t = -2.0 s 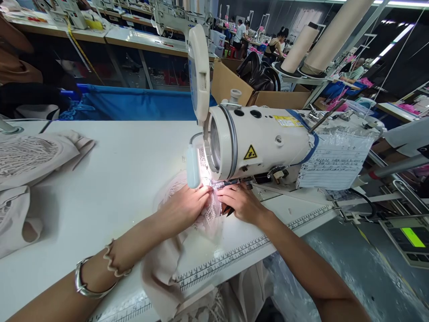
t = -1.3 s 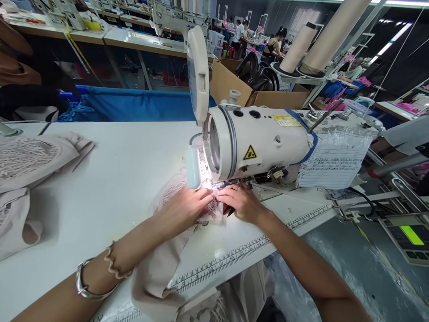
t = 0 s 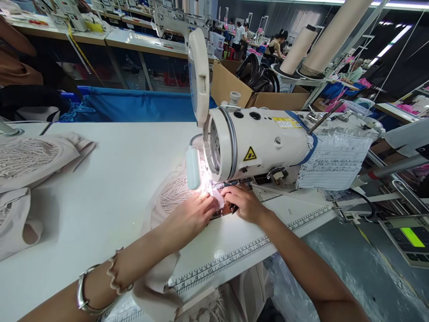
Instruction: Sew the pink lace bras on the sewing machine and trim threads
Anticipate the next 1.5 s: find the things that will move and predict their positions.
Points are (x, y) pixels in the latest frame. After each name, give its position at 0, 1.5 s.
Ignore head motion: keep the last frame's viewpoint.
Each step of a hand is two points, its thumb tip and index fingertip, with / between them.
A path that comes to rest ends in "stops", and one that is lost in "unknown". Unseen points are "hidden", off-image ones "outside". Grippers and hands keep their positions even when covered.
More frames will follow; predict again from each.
pink lace bra: (176, 199) (170, 185)
left hand: (210, 212)/(214, 213) (199, 198)/(215, 194)

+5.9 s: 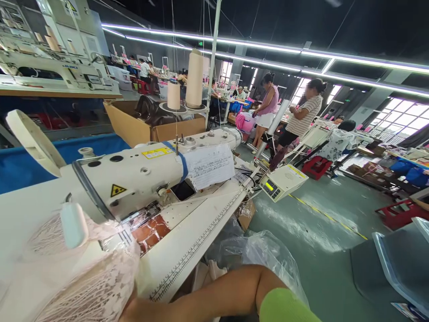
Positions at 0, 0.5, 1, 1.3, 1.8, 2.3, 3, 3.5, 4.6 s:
pink lace bra: hidden hidden (128, 307) (167, 281) (164, 271) stops
small black thread snips: hidden hidden (155, 280) (164, 256) (153, 230) (153, 231) (147, 246) (148, 244) (151, 242)

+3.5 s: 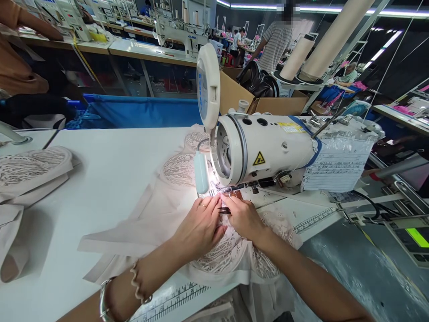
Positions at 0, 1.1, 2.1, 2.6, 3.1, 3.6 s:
pink lace bra: (241, 246) (238, 245) (227, 241) (227, 232) (228, 228) (228, 219)
small black thread snips: (225, 210) (229, 210) (242, 237) (233, 213) (235, 210) (234, 206)
left hand: (225, 223)/(223, 202) (212, 232)/(224, 218) (222, 225)/(221, 220) (220, 221)/(219, 218) (221, 225)/(220, 209) (222, 224)/(221, 204)
right hand: (231, 207)/(219, 195) (237, 207)/(222, 201) (236, 223)/(243, 233) (240, 212)/(221, 198) (242, 206)/(221, 199) (239, 198)/(222, 199)

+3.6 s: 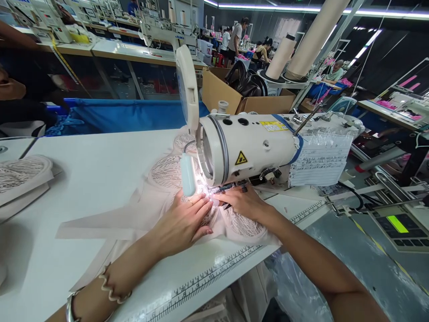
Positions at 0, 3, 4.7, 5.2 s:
pink lace bra: (167, 175) (74, 160) outside outside
pink lace bra: (219, 219) (214, 198) stops
small black thread snips: (226, 206) (152, 194) hidden (281, 289)
left hand: (213, 225)/(213, 205) outside unknown
right hand: (231, 197)/(215, 199) (156, 174)/(154, 186) unknown

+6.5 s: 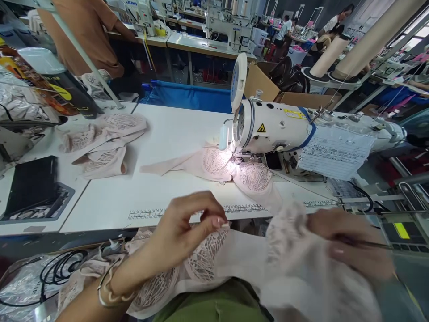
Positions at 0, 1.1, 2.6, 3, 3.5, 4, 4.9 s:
pink lace bra: (198, 259) (228, 242) (242, 248) (253, 244) (260, 244) (262, 241) (264, 240)
small black thread snips: (355, 241) (287, 227) (288, 228) (302, 220) (307, 222) (317, 218) (287, 215)
left hand: (226, 214)/(226, 225) (215, 215)/(215, 216) (260, 225)/(256, 236) (260, 220)/(256, 231) (265, 223)/(263, 219) (279, 214)/(273, 220) (278, 212)/(272, 215)
right hand: (321, 245)/(313, 251) (270, 224)/(271, 228) (263, 231)/(271, 219) (281, 218)/(282, 221) (282, 218)/(289, 217) (308, 207)/(290, 217) (297, 206)/(274, 214)

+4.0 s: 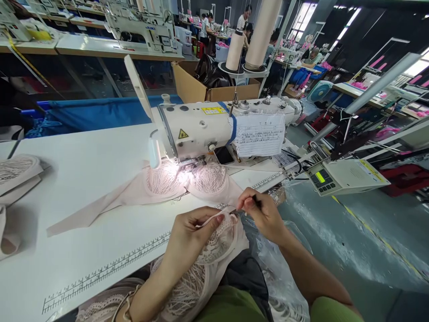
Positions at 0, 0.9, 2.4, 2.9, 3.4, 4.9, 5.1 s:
pink lace bra: (209, 255) (212, 252) (222, 243) (203, 252) (191, 258) hidden hidden
small black thread snips: (257, 202) (233, 211) hidden hidden (220, 242) (199, 182) (199, 178)
left hand: (225, 214)/(225, 221) (224, 213)/(224, 215) (206, 206)/(215, 202) unknown
right hand: (246, 196)/(239, 209) (236, 200)/(225, 214) unknown

